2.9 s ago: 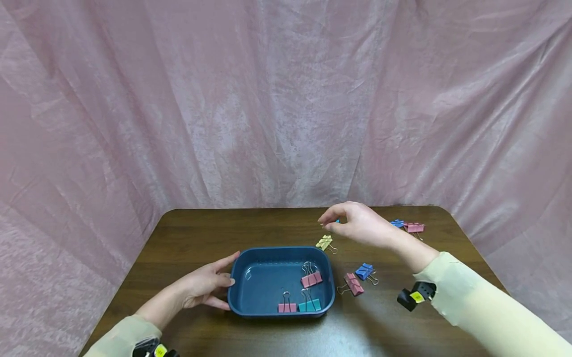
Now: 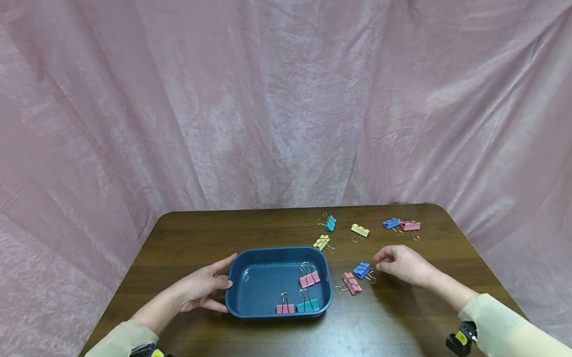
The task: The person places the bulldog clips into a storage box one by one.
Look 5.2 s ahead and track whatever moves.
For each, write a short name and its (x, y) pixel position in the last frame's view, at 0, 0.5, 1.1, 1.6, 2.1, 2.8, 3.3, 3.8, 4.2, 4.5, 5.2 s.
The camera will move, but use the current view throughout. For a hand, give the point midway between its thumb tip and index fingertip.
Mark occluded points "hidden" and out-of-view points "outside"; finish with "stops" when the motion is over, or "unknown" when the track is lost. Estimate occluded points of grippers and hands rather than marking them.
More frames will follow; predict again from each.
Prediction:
blue bulldog clip: (362, 270) (362, 270) (362, 270) (362, 269) (365, 269) (364, 269) (364, 270) (365, 269) (367, 265) (368, 261) (364, 247)
right hand: (372, 264) (371, 270) (369, 272) (368, 272) (371, 267) (372, 265) (372, 264) (373, 262) (375, 258) (376, 254) (374, 241)

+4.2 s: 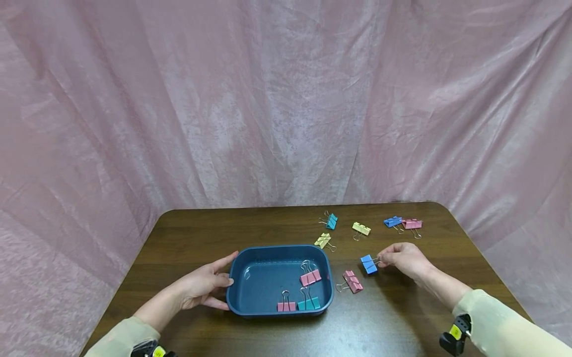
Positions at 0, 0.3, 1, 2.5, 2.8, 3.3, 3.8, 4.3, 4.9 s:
blue bulldog clip: (368, 264) (369, 260) (366, 246) (350, 228) (340, 227) (324, 230) (312, 235) (302, 243) (294, 254)
right hand: (376, 257) (378, 253) (375, 240) (359, 220) (349, 219) (333, 220) (320, 224) (309, 231) (299, 241)

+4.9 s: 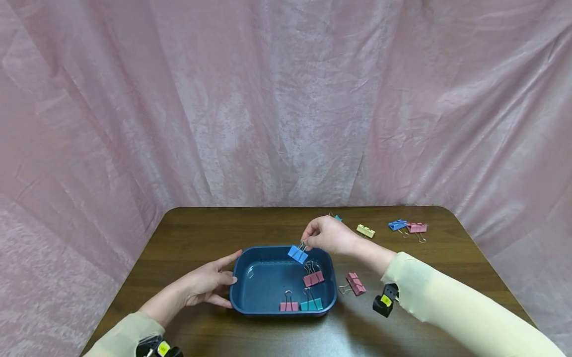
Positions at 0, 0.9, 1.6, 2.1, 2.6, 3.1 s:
blue bulldog clip: (298, 254) (293, 272) (292, 278) stops
right hand: (303, 242) (292, 259) (290, 266) (289, 267) (290, 269) (292, 258)

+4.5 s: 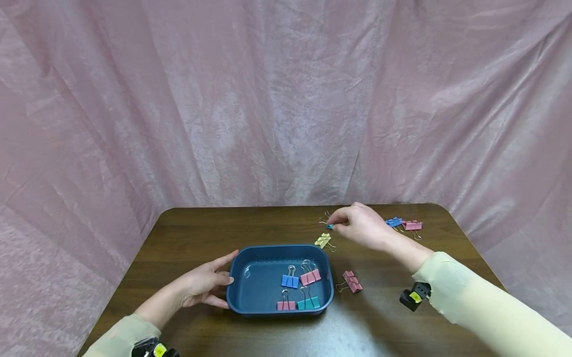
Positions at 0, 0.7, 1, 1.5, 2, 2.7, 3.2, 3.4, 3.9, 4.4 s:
right hand: (327, 225) (340, 220) (341, 218) (335, 223) (333, 228) (331, 234) (329, 237) stops

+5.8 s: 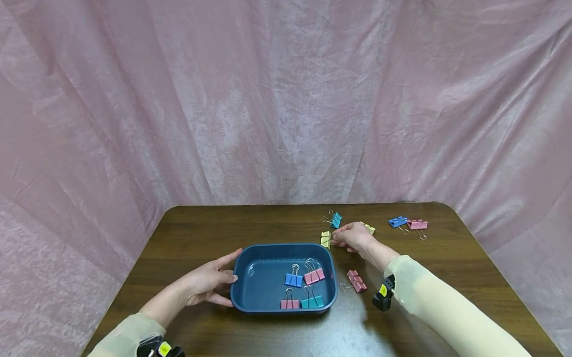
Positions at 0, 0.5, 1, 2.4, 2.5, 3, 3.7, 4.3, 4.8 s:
yellow bulldog clip: (325, 239) (327, 235) (333, 230) (340, 229) (339, 231) (335, 236) (321, 239) (297, 255) (279, 276)
right hand: (331, 236) (334, 230) (341, 225) (350, 221) (349, 223) (345, 225) (328, 225) (302, 240) (281, 258)

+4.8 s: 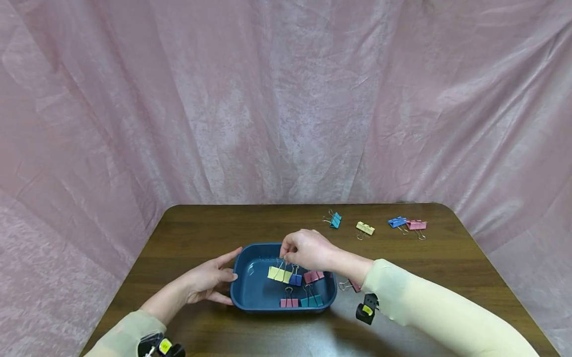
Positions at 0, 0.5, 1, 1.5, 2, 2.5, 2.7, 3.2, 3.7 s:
yellow bulldog clip: (279, 275) (267, 288) (266, 295) (268, 300) stops
right hand: (281, 257) (266, 271) (263, 278) (264, 284) (264, 288) (267, 276) (272, 268) (278, 255) (288, 240)

